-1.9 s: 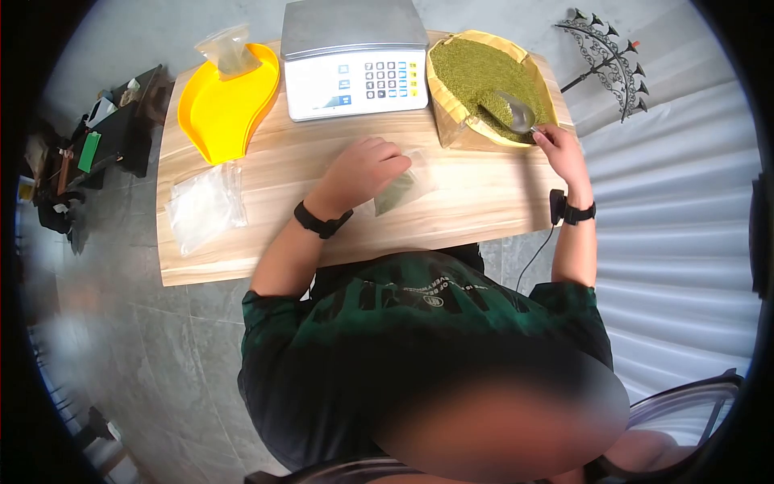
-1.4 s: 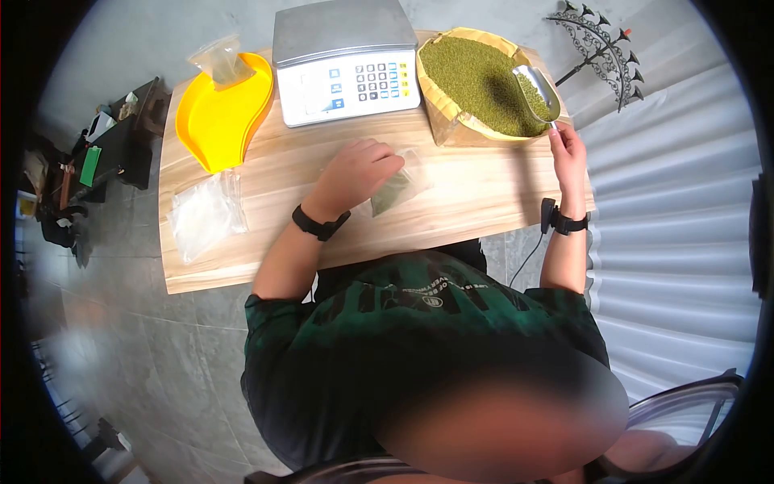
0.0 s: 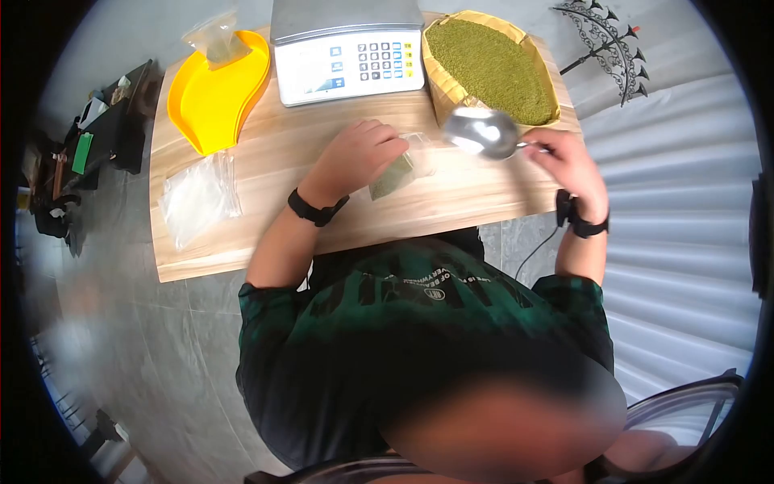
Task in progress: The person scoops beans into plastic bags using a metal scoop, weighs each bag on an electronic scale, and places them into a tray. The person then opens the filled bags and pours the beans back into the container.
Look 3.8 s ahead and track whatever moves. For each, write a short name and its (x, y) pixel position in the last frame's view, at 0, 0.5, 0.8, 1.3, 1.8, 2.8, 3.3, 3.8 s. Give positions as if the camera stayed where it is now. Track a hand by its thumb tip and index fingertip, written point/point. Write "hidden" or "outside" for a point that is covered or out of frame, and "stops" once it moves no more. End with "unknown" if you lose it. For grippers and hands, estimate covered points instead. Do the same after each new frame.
metal scoop: (484, 133) (525, 97) (521, 94) (546, 75) (482, 128) (460, 147) (502, 82) (507, 78)
right hand: (528, 150)/(524, 142) (541, 107)/(545, 109) (538, 110)/(540, 110) (555, 112)/(553, 106) (518, 152)/(514, 142) (507, 157)/(505, 151) (522, 96)/(524, 95) (526, 104)/(527, 102)

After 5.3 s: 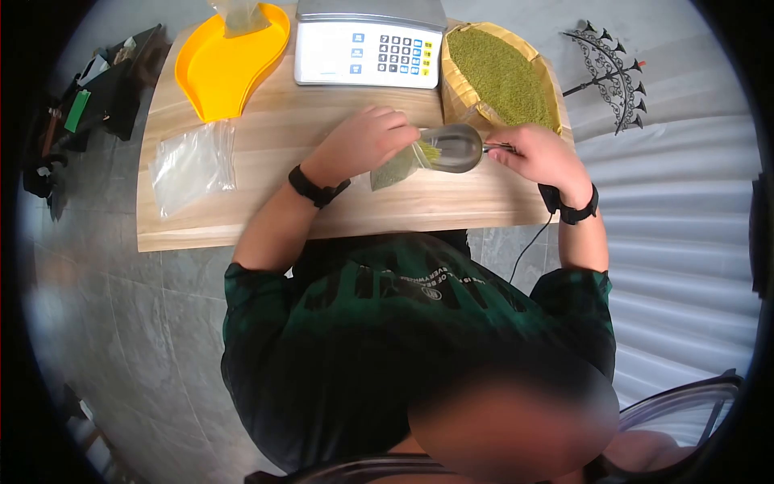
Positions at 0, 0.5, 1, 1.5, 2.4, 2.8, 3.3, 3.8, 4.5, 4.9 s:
metal scoop: (453, 148) (514, 113) (520, 106) stops
clear zip bag: (400, 163) (401, 163) (400, 163) (407, 149) (401, 52) outside outside stops
left hand: (403, 145)/(409, 138) (403, 144)/(408, 138) (403, 144)/(405, 140) (413, 188)/(407, 179) (375, 10)/(369, 6) outside outside (377, 95)/(384, 116) (383, 100)/(385, 123) (385, 98)/(387, 121)
right hand: (494, 154)/(495, 149) (547, 141)/(544, 137) (485, 130)/(489, 111) (425, 129)/(415, 123) (467, 27)/(452, 28) outside outside (382, 95)/(359, 96) (382, 97)/(359, 102) (380, 101)/(361, 105)

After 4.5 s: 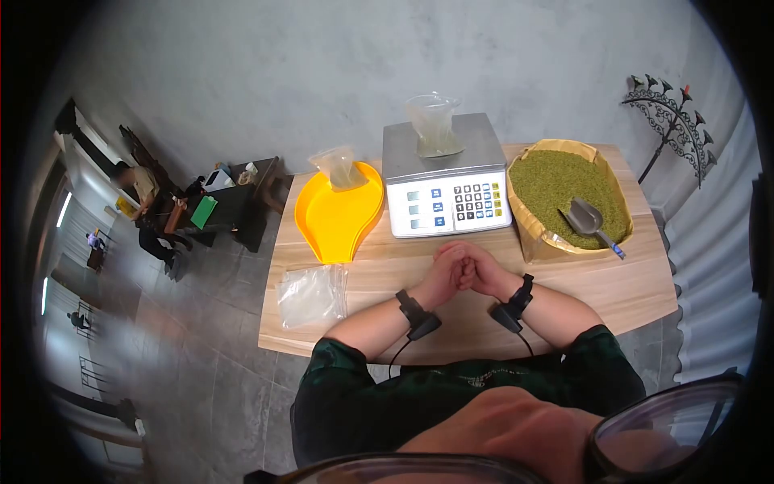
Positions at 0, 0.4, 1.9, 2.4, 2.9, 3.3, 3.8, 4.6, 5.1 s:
clear zip bag: (434, 126) (434, 126) (434, 126) (434, 126) (434, 126) (434, 126) (384, 137) (332, 187) (332, 187)
left hand: (460, 247)/(465, 266) (460, 245)/(465, 265) (460, 248)/(462, 266) (461, 245)/(466, 262) (458, 232)/(465, 245) (407, 113)/(398, 108) (351, 118)/(354, 122) (310, 201)/(296, 189) (333, 285)/(327, 284)
right hand: (459, 244)/(442, 251) (457, 248)/(443, 253) (456, 247)/(441, 252) (459, 246)/(445, 257) (456, 231)/(447, 240) (466, 104)/(465, 99) (400, 106)/(397, 110) (354, 180)/(351, 162) (424, 270)/(414, 266)

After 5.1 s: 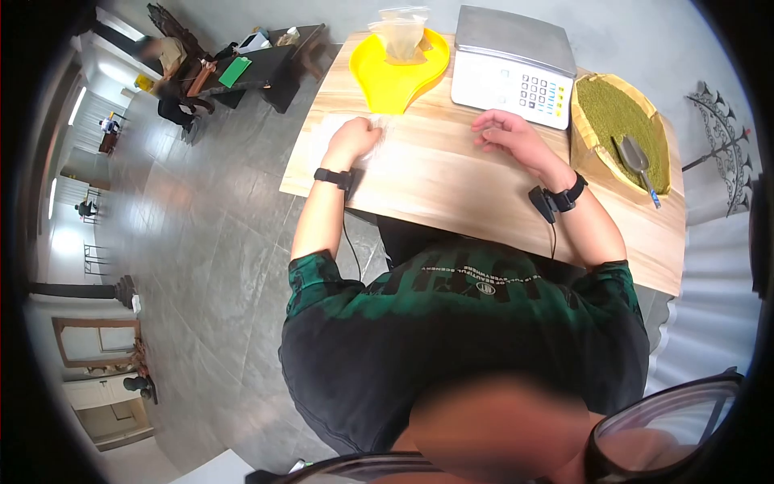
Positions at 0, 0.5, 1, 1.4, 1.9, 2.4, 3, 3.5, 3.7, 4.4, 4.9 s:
metal scoop: (634, 156) (634, 156) (634, 156) (634, 156) (634, 156) (634, 156) (633, 157) (626, 136) (632, 141) (634, 153) (556, 182)
clear zip bag: hidden (350, 147) (438, 132) (505, 138) (504, 140) (507, 151) (515, 163) (513, 166) (515, 164) (511, 162) (501, 178)
left hand: (376, 135)/(369, 134) (373, 142)/(367, 142) (448, 128)/(441, 130) (517, 138)/(515, 143) (511, 167)/(522, 141) (500, 163)/(509, 159) (510, 159)/(515, 155) (508, 164)/(513, 162) (508, 162)/(513, 161) (509, 159)/(516, 158) (510, 163)/(519, 165)
right hand: (485, 133)/(475, 127) (521, 136)/(513, 133) (524, 147)/(511, 145) (523, 138)/(517, 133) (515, 148)/(508, 148) (511, 167)/(512, 175) (643, 179)/(651, 189) (630, 145)/(636, 153) (637, 154)/(640, 161) (638, 189)/(633, 190) (583, 208)/(582, 206)

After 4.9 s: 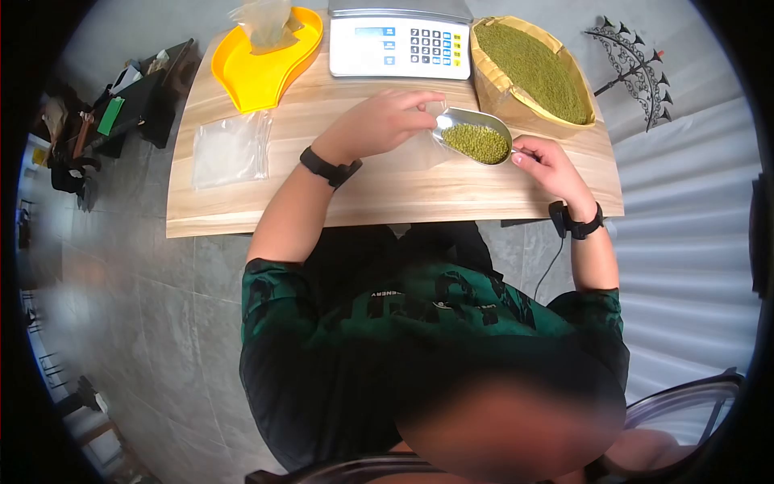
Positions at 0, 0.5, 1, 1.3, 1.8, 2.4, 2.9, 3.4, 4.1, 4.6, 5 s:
metal scoop: (474, 136) (465, 134) (543, 104) (560, 104) (546, 87) (567, 81) (482, 128) (467, 125) (570, 98) (548, 84) (560, 87)
right hand: (515, 155)/(512, 154) (508, 140)/(509, 134) (581, 126)/(577, 126) (582, 113)/(584, 116) (557, 104)/(560, 110) (576, 111)/(572, 112) (524, 150)/(518, 144) (511, 133)/(511, 122) (592, 111)/(593, 111) (559, 93)/(563, 94) (570, 115)/(570, 118)

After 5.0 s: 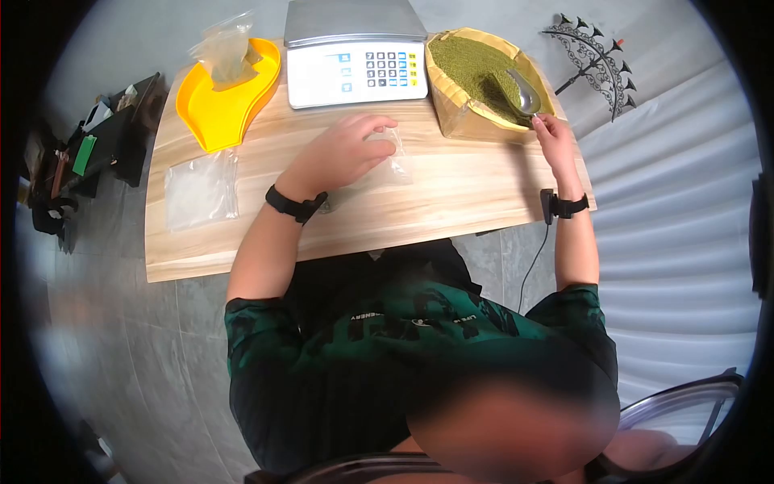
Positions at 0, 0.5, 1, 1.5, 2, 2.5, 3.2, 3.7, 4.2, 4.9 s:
metal scoop: (519, 93) (510, 96) (430, 154) (423, 154) (526, 105) (487, 86) (535, 86) (496, 111) (419, 152) (436, 142)
clear zip bag: (377, 169) (372, 171) (367, 181) (364, 185) (368, 182) (367, 179) (370, 176) (366, 178) (359, 185) (364, 181)
right hand: (532, 120)/(531, 123) (529, 130)/(524, 128) (475, 165)/(473, 158) (468, 159)/(469, 151) (552, 116)/(552, 119) (500, 95)/(504, 99) (549, 114)/(543, 115) (522, 143)/(515, 141) (458, 160)/(458, 153) (477, 155)/(474, 151)

